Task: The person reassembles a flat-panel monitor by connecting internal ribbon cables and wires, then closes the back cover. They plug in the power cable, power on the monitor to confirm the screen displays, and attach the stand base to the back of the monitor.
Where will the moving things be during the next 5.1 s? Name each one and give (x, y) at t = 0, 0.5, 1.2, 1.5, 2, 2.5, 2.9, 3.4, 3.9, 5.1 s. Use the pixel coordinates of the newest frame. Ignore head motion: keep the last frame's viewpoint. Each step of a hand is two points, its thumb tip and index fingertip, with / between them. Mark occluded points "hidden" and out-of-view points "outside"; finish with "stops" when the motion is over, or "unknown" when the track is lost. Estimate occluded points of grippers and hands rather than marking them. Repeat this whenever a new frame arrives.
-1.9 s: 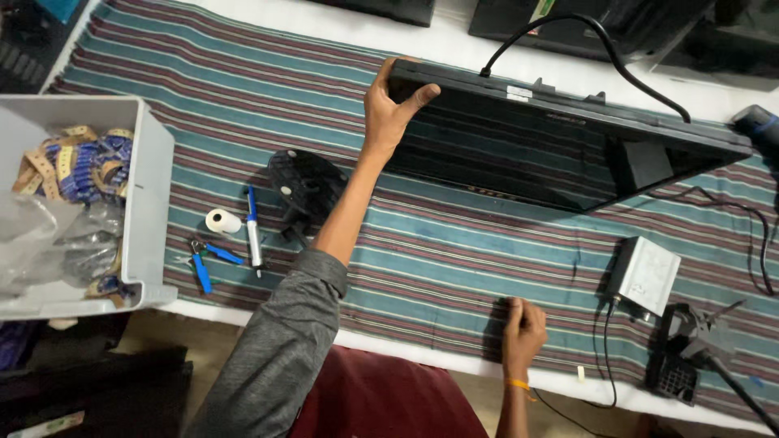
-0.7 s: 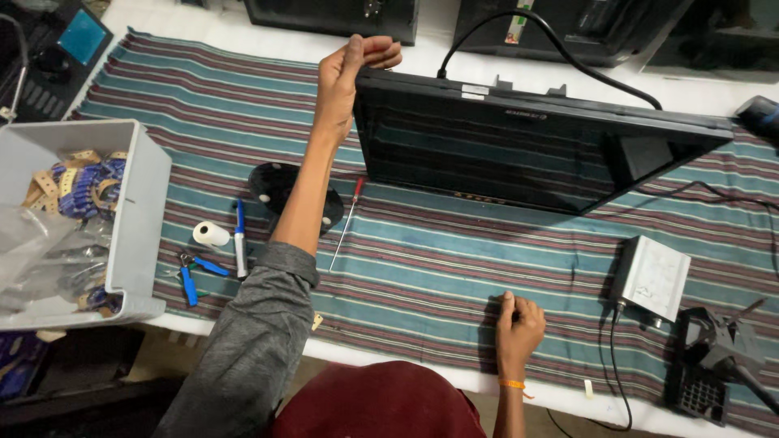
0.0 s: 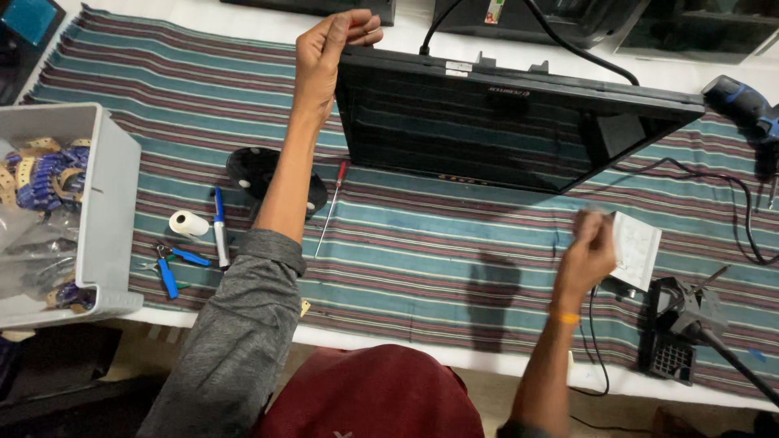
left hand: (342, 20)/(368, 16) (341, 13)/(367, 10) (333, 23)/(371, 23) (334, 23)/(368, 22) (332, 19)/(367, 21) (333, 19)/(367, 22) (334, 20)/(368, 22) (335, 15)/(367, 21) (356, 4)/(345, 38) (458, 90)/(429, 62)
right hand: (592, 213)/(582, 218) (717, 83)/(690, 74) (714, 101)/(684, 105) (711, 100)/(683, 104) (710, 94)/(679, 100) (711, 93)/(680, 97) (711, 94)/(679, 98) (706, 87)/(676, 94) (688, 97)/(671, 72) (505, 98)/(522, 56)

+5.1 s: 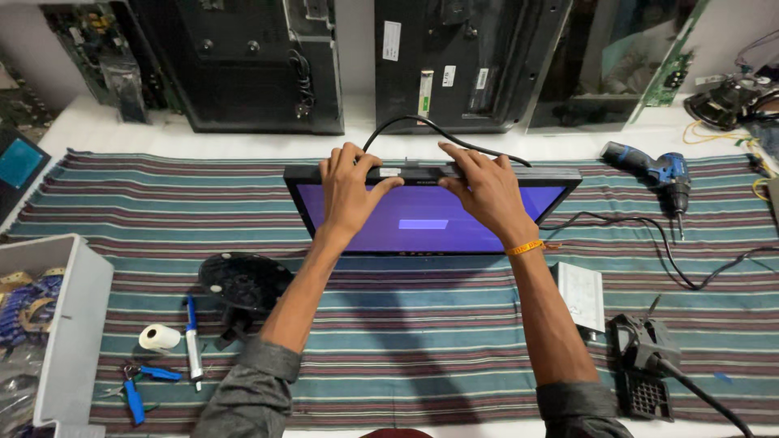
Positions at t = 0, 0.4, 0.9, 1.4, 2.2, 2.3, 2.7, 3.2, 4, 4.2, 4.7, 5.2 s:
black flat-panel monitor: (428, 212) (411, 218) (383, 201) (375, 194) (405, 272) (408, 268) (413, 274) (435, 231) (440, 171) (438, 167) (433, 156) (426, 153)
left hand: (401, 184)/(374, 165) (288, 157)/(299, 171) (282, 162)/(277, 168) (282, 187)/(272, 194) (303, 238)/(304, 262) (307, 246)/(307, 270) (314, 250)/(312, 276) (282, 207)/(316, 210) (337, 145)/(329, 157) (426, 170)/(406, 144) (415, 151)/(399, 122) (360, 146)/(336, 126)
right hand: (441, 186)/(446, 153) (485, 190)/(498, 171) (591, 158)/(546, 188) (546, 185)/(518, 208) (519, 262)/(513, 284) (524, 268)/(519, 290) (532, 266)/(525, 291) (618, 229)/(568, 224) (522, 170)/(539, 146) (464, 165)/(466, 132) (475, 148)/(481, 115) (519, 140)/(524, 117)

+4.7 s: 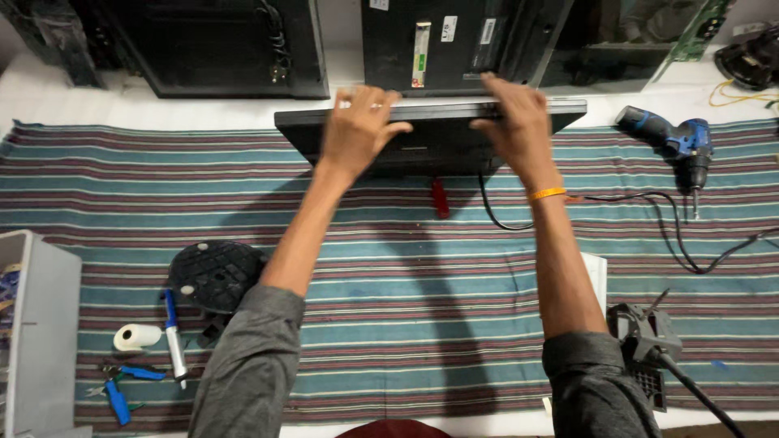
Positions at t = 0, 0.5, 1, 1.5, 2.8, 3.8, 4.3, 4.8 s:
black flat-panel monitor: (428, 136) (421, 133) (419, 130) (418, 116) (422, 314) (474, 231) (468, 201) (458, 191)
left hand: (407, 132)/(389, 97) (345, 124)/(316, 101) (339, 119)/(300, 90) (239, 81)/(278, 92) (245, 274)/(287, 271) (279, 227)/(307, 200) (292, 179)/(308, 177) (276, 143)/(287, 125)
right hand: (476, 126)/(484, 88) (526, 116)/(534, 89) (509, 112)/(534, 65) (612, 66)/(635, 58) (611, 297)/(574, 301) (665, 270)/(665, 228) (643, 222)/(650, 194) (622, 191)/(628, 163)

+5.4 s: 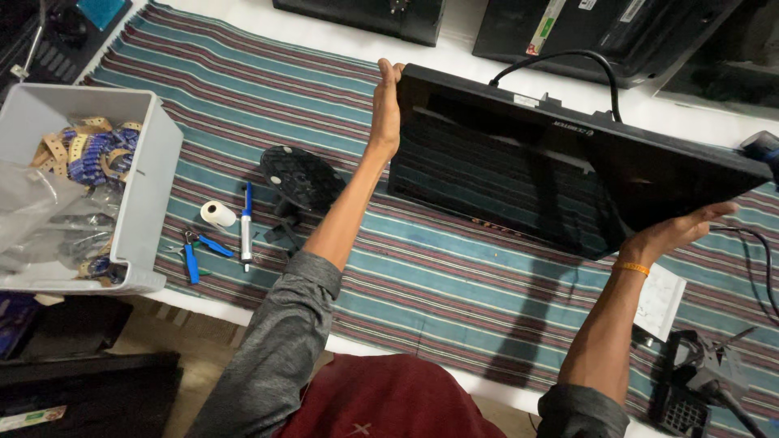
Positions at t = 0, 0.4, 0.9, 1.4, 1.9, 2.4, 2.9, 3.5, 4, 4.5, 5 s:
black flat-panel monitor: (550, 164) (558, 172) (558, 175) (501, 284) (496, 295) (497, 300) (517, 266) (552, 171) (557, 171) (559, 171) (542, 174)
left hand: (380, 64)/(397, 57) (376, 24)/(447, 51) (385, 36)/(443, 85) (280, 263)/(346, 222) (302, 273)/(365, 265) (302, 285)/(351, 308) (299, 201)/(365, 230) (395, 64)/(408, 83) (371, 58)/(412, 86) (378, 63)/(408, 92) (367, 81)/(401, 96)
right hand: (734, 209)/(735, 180) (732, 237)/(738, 202) (742, 242)/(751, 206) (722, 355)/(698, 311) (716, 365)/(692, 323) (711, 365)/(687, 325) (721, 316)/(698, 282) (776, 227)/(732, 182) (752, 216)/(732, 181) (745, 224)/(735, 198) (754, 221)/(742, 197)

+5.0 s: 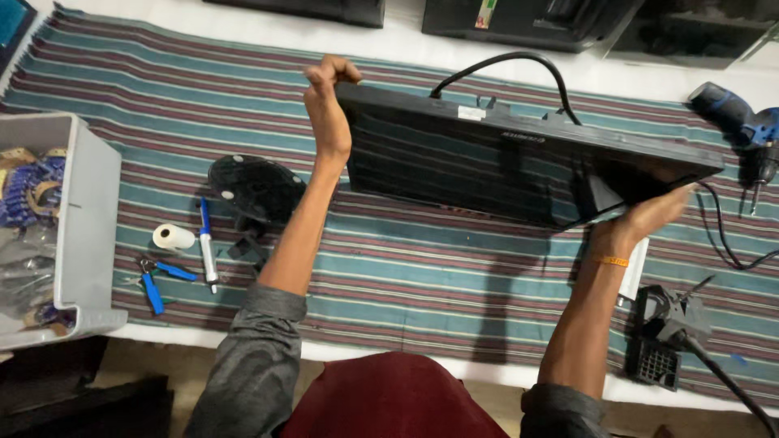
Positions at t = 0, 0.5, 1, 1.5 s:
black flat-panel monitor: (505, 156) (485, 171) (464, 246) (470, 165)
left hand: (312, 81)/(352, 91) (339, 115)/(358, 122) (298, 285)/(325, 238) (344, 97)/(377, 103)
right hand: (707, 177)/(694, 154) (449, 129)/(456, 104) (428, 317)/(433, 294) (483, 133)/(490, 118)

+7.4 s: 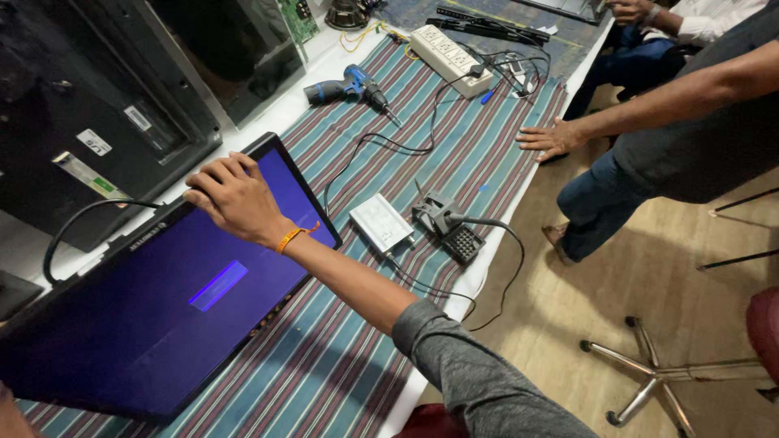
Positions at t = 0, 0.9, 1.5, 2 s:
black flat-panel monitor: (183, 292) (183, 293) (184, 305) (208, 296)
black power cable: (79, 213) (73, 229) (63, 278) (62, 307)
left hand: outside/(25, 345) outside outside (64, 344)/(54, 371)
right hand: (178, 193)/(184, 178) (95, 254)/(107, 221) (76, 303)/(89, 276) (67, 324)/(77, 308)

